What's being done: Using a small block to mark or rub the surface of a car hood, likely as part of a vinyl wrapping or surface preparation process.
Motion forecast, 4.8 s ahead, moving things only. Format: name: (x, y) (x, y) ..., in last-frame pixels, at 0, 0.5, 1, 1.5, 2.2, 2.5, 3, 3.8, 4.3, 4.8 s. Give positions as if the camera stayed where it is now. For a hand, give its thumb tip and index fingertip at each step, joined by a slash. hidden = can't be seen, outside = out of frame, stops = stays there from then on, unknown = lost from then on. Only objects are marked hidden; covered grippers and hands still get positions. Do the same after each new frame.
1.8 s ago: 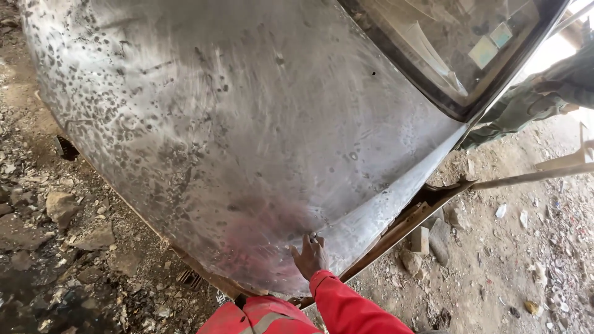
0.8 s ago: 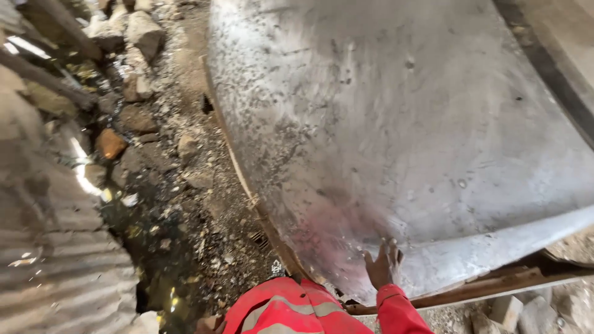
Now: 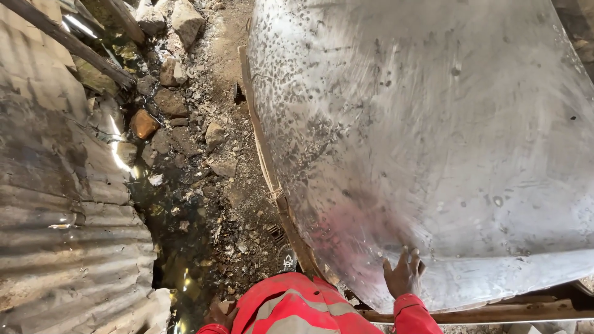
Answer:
small tan sanding block: (226, 307) (224, 275) (267, 229) (288, 181) (307, 167) (298, 177) (307, 170) (311, 167) (325, 153) (329, 147)
left hand: (244, 301)/(214, 294) (239, 269)/(227, 270) (276, 219)/(274, 216) (301, 179)/(286, 176) (315, 167)/(302, 156) (306, 177)/(294, 167) (299, 157)/(301, 163) (314, 170)/(307, 158) (326, 162)/(317, 146) (336, 147)/(324, 135)
right hand: (385, 260)/(405, 246) (384, 257)/(404, 246) (390, 172)/(407, 163) (396, 142)/(410, 130) (395, 133)/(410, 126) stops

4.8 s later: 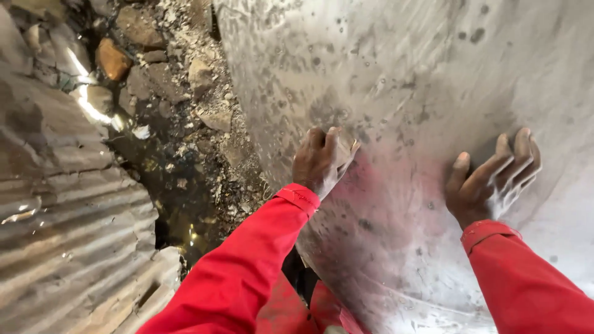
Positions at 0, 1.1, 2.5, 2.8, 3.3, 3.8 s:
small tan sanding block: (344, 148) (328, 164) (332, 156) (313, 169) (319, 166) (322, 163)
left hand: (355, 146)/(337, 129) (340, 168)/(313, 158) (341, 157)/(322, 142) (308, 173)/(305, 155) (332, 167)/(313, 151) (318, 165)/(312, 149)

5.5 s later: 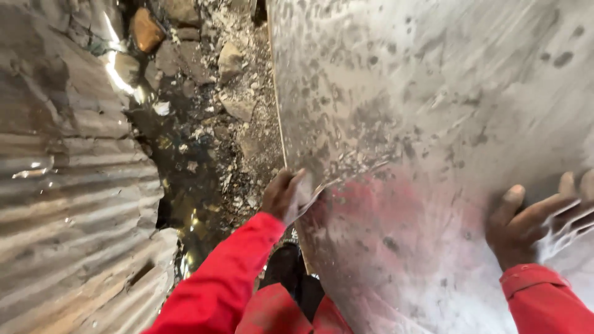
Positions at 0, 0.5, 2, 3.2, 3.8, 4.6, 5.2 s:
small tan sanding block: (304, 187) (305, 180) (349, 169) (318, 184) (230, 267) (187, 299) (174, 321)
left hand: (307, 174)/(307, 173) (322, 181)/(309, 170) (347, 175)/(342, 151) (328, 184)/(314, 165) (242, 264)/(230, 261) (198, 293)/(187, 291) (187, 308)/(179, 309)
right hand: (521, 184)/(573, 190) (514, 180)/(564, 172) (515, 178)/(557, 169) (519, 177)/(558, 168) (469, 174)/(535, 159) (265, 214)/(278, 174) (270, 226)/(280, 193)

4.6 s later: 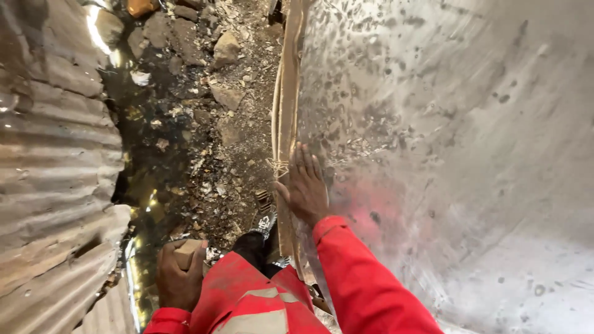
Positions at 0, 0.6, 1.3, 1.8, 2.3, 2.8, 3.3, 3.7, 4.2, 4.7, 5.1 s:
small tan sanding block: (187, 252) (172, 271) (198, 267) (190, 276) (199, 281) (199, 277) (206, 272) (201, 270) (208, 266) (246, 245) (299, 227)
left hand: (201, 247)/(186, 246) (189, 259)/(175, 263) (214, 259)/(201, 261) (206, 268)/(195, 270) (214, 271)/(202, 272) (217, 267)/(204, 267) (222, 267)/(209, 266) (218, 265)/(206, 265) (223, 261)/(210, 258) (268, 244)/(249, 235) (295, 205)/(311, 207)
right hand: (274, 186)/(298, 150) (277, 197)/(298, 166) (353, 146)/(393, 127) (305, 158)/(328, 127) (308, 165)/(296, 138) (282, 193)/(285, 157) (288, 169)/(303, 131) (304, 152)/(294, 132) (276, 189)/(272, 169) (395, 194)/(394, 196) (502, 171)/(530, 163)

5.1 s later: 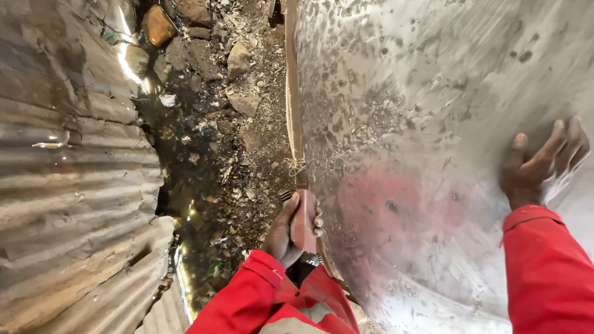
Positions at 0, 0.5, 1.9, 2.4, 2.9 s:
small tan sanding block: (304, 220) (315, 172) (342, 156) (340, 173) (343, 184)
left hand: (297, 198)/(316, 199) (327, 167)/(313, 160) (347, 161)/(335, 142) (344, 179)/(336, 159) (352, 183)/(339, 166)

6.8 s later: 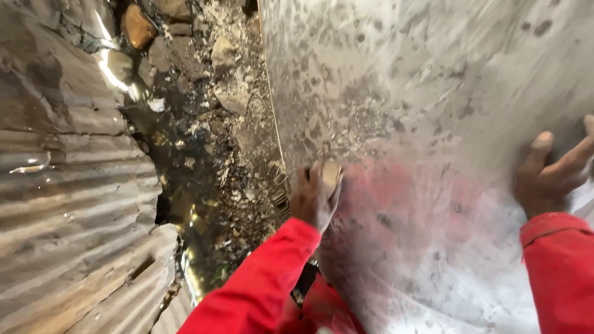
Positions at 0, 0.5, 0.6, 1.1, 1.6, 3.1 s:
small tan sanding block: (330, 178) (340, 178) (356, 154) (383, 140) (399, 121) (410, 114)
left hand: (341, 176)/(324, 165) (344, 177)/(336, 153) (359, 161)/(348, 139) (386, 144)/(371, 127) (406, 125)/(388, 109) (420, 118)/(399, 94)
right hand: (551, 139)/outside (549, 134)/(587, 120) (544, 132)/(580, 117) (549, 130)/(587, 114) stops

